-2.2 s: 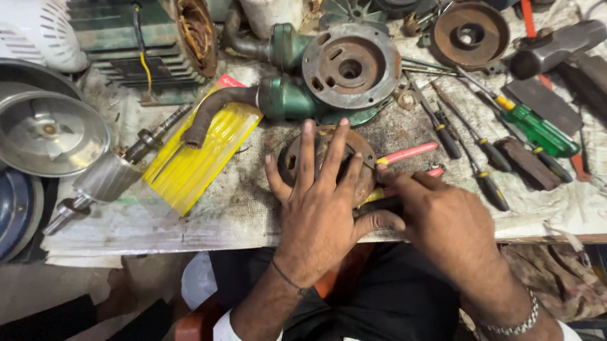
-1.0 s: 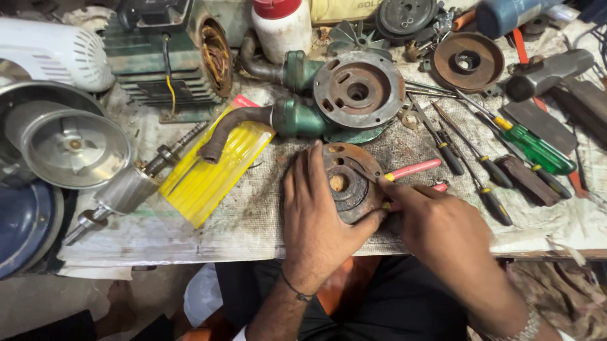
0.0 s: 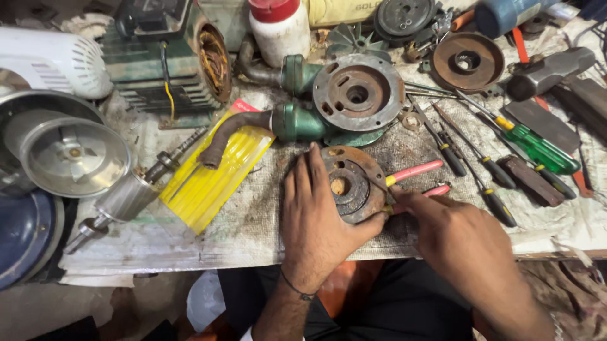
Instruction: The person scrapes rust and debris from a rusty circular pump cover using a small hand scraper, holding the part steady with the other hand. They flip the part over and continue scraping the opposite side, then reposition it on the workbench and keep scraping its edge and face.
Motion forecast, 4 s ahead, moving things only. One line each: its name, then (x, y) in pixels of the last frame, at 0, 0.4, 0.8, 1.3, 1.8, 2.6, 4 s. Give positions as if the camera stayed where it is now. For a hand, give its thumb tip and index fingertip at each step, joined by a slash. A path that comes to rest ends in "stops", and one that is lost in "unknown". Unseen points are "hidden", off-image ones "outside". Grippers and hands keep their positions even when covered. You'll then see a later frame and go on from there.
thin metal hand scraper: (387, 194) (385, 183) (387, 188) (385, 197) (386, 191) (383, 194) (383, 179)

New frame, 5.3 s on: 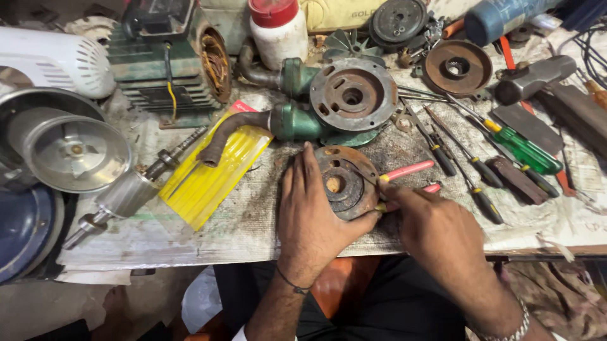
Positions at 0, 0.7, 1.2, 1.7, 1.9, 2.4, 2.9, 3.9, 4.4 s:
thin metal hand scraper: (378, 186) (388, 194) (385, 189) (383, 182) (382, 181) (386, 187) (388, 193) (387, 187) (384, 183)
left hand: (373, 216)/(304, 144) (375, 216)/(307, 143) (379, 220)/(308, 143) (377, 215)/(311, 143) (377, 217)/(312, 144) (378, 215)/(314, 143) (377, 217)/(313, 144) (379, 219)/(321, 141) (378, 216)/(318, 140)

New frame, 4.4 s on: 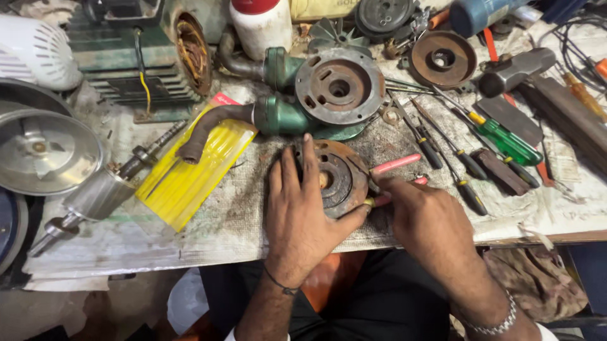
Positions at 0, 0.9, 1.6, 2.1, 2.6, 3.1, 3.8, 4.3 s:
thin metal hand scraper: (371, 176) (374, 184) (373, 184) (370, 187) (375, 184) (373, 187) (381, 186) (374, 186)
right hand: (397, 200)/(381, 183) (399, 208)/(385, 189) (402, 207)/(382, 185) (409, 221)/(386, 197) (413, 217)/(391, 198) (405, 215)/(389, 194) (399, 203)/(395, 183) (399, 218)/(372, 183)

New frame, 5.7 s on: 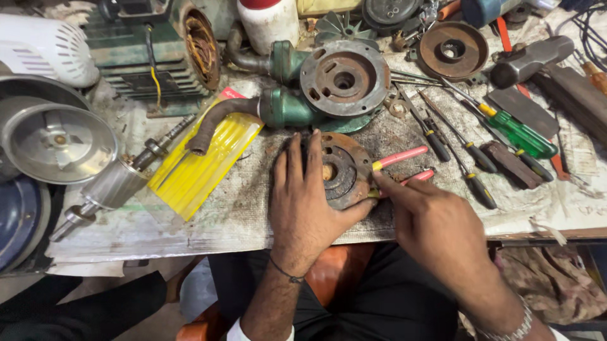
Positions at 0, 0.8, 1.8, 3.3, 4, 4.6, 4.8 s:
right hand: (402, 207)/(378, 176) (398, 198)/(378, 172) (397, 203)/(380, 176) (391, 207)/(373, 183) (398, 205)/(379, 178) (398, 207)/(379, 188) (396, 206)/(375, 176)

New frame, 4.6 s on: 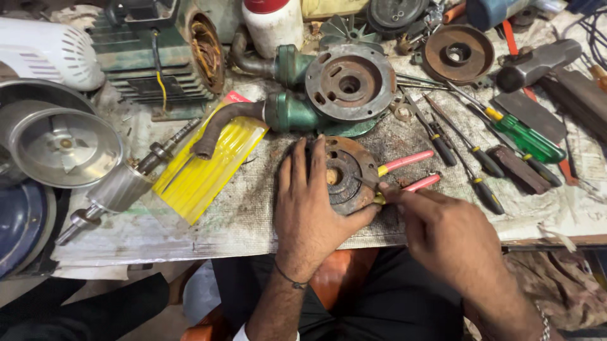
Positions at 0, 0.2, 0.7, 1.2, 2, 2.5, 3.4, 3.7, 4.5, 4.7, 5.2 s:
right hand: (402, 211)/(384, 192) (400, 210)/(380, 180) (398, 206)/(377, 181) (403, 206)/(385, 181) (398, 208)/(381, 184) stops

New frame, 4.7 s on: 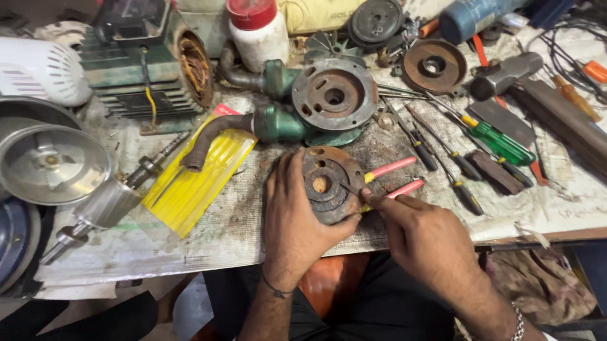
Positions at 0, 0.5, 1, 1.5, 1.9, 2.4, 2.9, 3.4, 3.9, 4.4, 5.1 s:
thin metal hand scraper: (363, 196) (363, 196) (364, 195) (367, 192) (371, 189) (370, 179) (399, 174) (421, 187) (509, 165) (362, 196) (371, 205)
pliers with red and yellow handles: (375, 184) (375, 184) (375, 184) (375, 184) (375, 184) (375, 184) (377, 185) (391, 206) (445, 158) stops
left hand: (352, 213)/(298, 147) (354, 213)/(300, 148) (354, 215)/(299, 148) (353, 215)/(300, 148) (354, 216)/(301, 148) (356, 219)/(300, 148) (360, 215)/(294, 146) (357, 212)/(302, 152) (356, 223)/(312, 148) (363, 225)/(311, 145) (365, 224)/(309, 145)
right hand: (387, 216)/(366, 191) (388, 218)/(365, 189) (388, 217)/(366, 192) (389, 214)/(369, 190) (391, 211)/(374, 184) (393, 205)/(380, 188) (389, 212)/(393, 162) (419, 235)/(422, 188) (474, 180)/(501, 143) (403, 222)/(371, 195) (409, 229)/(372, 204)

